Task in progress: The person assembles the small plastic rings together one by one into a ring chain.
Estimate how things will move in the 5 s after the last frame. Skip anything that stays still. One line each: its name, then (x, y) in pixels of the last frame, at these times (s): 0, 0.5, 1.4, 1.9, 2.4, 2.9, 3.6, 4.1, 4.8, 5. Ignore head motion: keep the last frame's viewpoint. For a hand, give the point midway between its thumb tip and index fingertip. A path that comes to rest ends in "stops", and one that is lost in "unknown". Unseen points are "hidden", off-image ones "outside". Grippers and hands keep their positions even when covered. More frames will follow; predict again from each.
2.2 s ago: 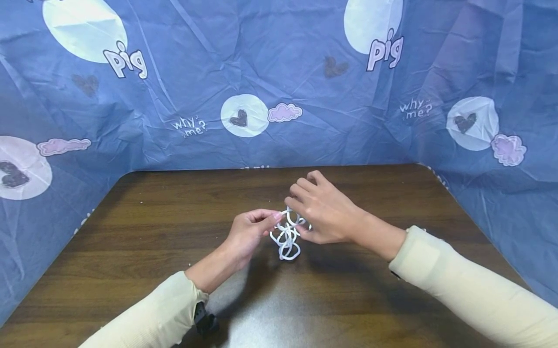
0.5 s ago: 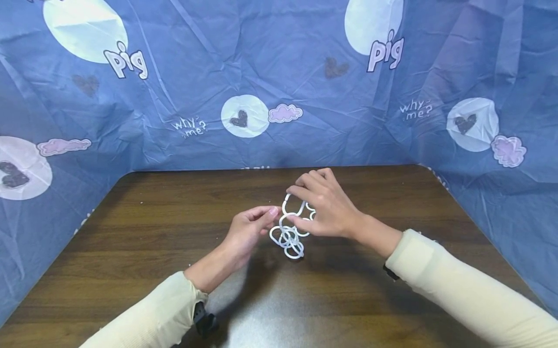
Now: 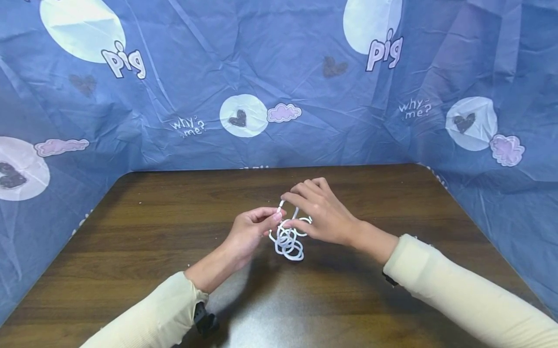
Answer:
white plastic ring: hidden hidden (320, 218) (320, 218) (320, 218) (321, 219) (325, 218) (326, 211) (324, 201) (319, 197)
right hand: (280, 210) (281, 209) (315, 206) (315, 210) (313, 214) (313, 217) (316, 215) (317, 209) (316, 199) (312, 196)

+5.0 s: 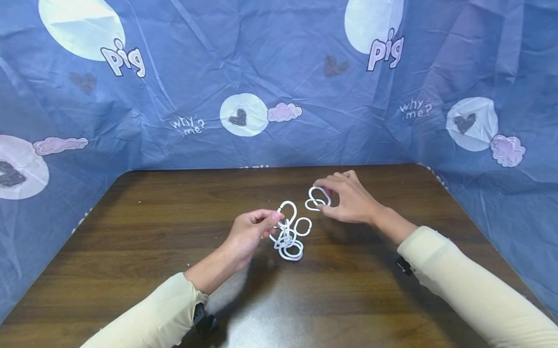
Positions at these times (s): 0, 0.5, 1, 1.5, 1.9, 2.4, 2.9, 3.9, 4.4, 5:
white plastic ring: (319, 197) (304, 198) (293, 204) (293, 209) (296, 206) (298, 213) (293, 215) (292, 215) stops
right hand: (312, 196) (298, 196) (286, 204) (286, 207) (290, 206) (292, 214) (298, 207) (289, 209) (306, 194) (319, 197)

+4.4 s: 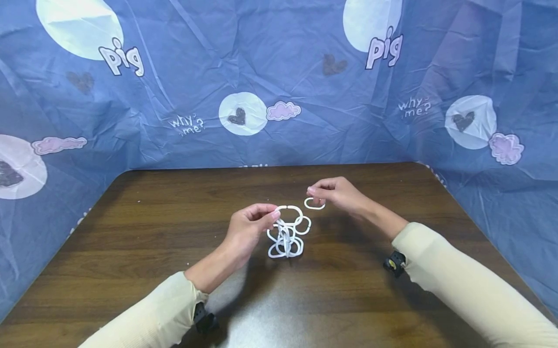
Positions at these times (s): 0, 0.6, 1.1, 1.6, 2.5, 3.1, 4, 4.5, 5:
white plastic ring: (315, 203) (315, 203) (315, 203) (308, 202) (314, 200) (311, 200) (313, 202) (303, 208) (301, 215)
right hand: (305, 193) (318, 196) (310, 207) (302, 203) (309, 201) (304, 199) (305, 203) (295, 210) (294, 216)

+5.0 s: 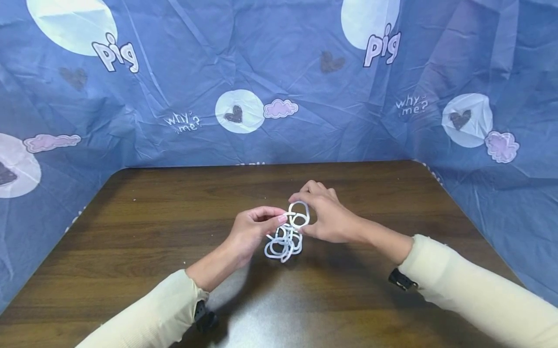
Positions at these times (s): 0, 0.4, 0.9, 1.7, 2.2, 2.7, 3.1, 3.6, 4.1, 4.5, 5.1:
white plastic ring: (298, 214) (304, 205) (300, 202) (291, 208) (283, 207) stops
left hand: (283, 214) (279, 215) (277, 212) (279, 214) (276, 212) (272, 212) stops
right hand: (291, 214) (295, 205) (292, 203) (282, 209) (287, 207) (299, 205) (298, 213) (290, 219) (290, 221) (291, 223) (297, 223)

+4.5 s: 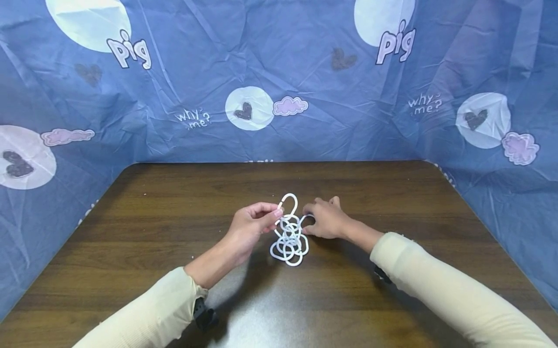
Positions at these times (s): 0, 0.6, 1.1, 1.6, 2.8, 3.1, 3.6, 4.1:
white plastic ring: (288, 206) (288, 205) (288, 206) (292, 207) (292, 212) (300, 211) hidden hidden
white plastic ring: (308, 223) (310, 223) (309, 206) (304, 185) (300, 191) (300, 192) (294, 202) (287, 203)
right hand: (299, 221) (305, 222) (303, 206) (298, 186) (294, 191) (294, 191) (288, 199) (284, 201)

